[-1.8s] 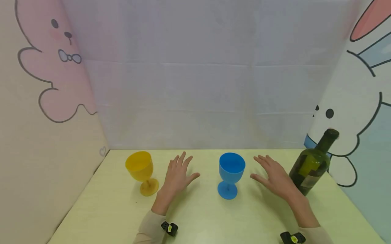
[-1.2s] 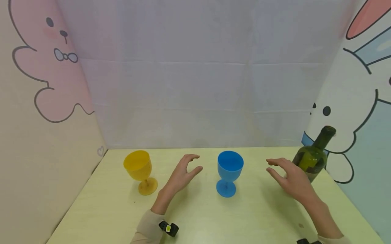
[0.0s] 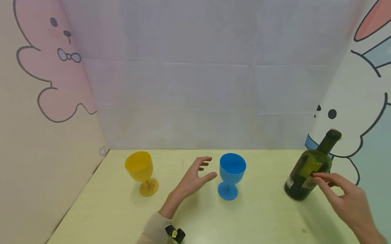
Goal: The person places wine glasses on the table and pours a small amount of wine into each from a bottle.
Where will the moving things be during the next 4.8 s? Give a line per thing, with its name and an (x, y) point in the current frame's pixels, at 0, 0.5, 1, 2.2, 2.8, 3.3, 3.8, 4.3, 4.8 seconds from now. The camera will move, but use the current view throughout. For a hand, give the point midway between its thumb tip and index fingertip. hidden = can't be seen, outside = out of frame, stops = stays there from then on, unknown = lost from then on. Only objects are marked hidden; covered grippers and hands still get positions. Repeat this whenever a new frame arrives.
green glass wine bottle: (312, 167) (312, 167) (312, 167) (312, 167) (311, 168) (311, 167) (308, 168) (304, 168) (299, 166)
left hand: (213, 166) (221, 165) (227, 165) (230, 168) stops
right hand: (313, 177) (331, 172) (333, 170) (325, 163) (314, 164) (312, 163) (308, 163) (302, 163) (295, 164)

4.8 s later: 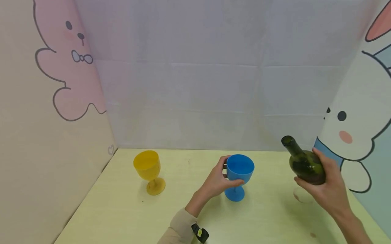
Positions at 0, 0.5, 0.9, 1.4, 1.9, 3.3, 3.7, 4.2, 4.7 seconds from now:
right hand: (305, 166) (295, 166) (293, 164) (291, 168) (288, 169) (287, 165) stops

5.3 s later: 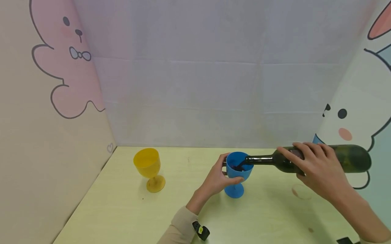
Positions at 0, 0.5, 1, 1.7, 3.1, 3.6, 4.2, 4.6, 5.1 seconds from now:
green glass wine bottle: (307, 159) (307, 159) (308, 158) (303, 166) (283, 173) (283, 172) (285, 169) (280, 163) (275, 153)
left hand: (237, 166) (237, 166) (238, 166) (237, 166) (237, 167) (235, 166) (215, 171) (203, 177) (178, 191)
right hand: (288, 163) (287, 163) (288, 162) (287, 166) (278, 171) (278, 171) (281, 169) (278, 164) (269, 153)

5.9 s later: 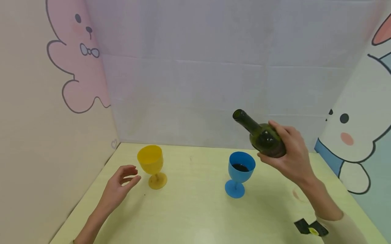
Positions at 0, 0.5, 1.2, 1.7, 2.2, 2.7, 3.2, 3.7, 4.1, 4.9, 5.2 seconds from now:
green glass wine bottle: (267, 140) (257, 134) (241, 132) (230, 132) (219, 132) (208, 134) (202, 138) (196, 143) (195, 143) (195, 140) (195, 139)
left hand: (138, 173) (142, 162) (147, 156) (151, 157) stops
right hand: (262, 140) (251, 134) (232, 129) (222, 129) (210, 130) (199, 133) (191, 140) (185, 145) (184, 145) (182, 143) (181, 143)

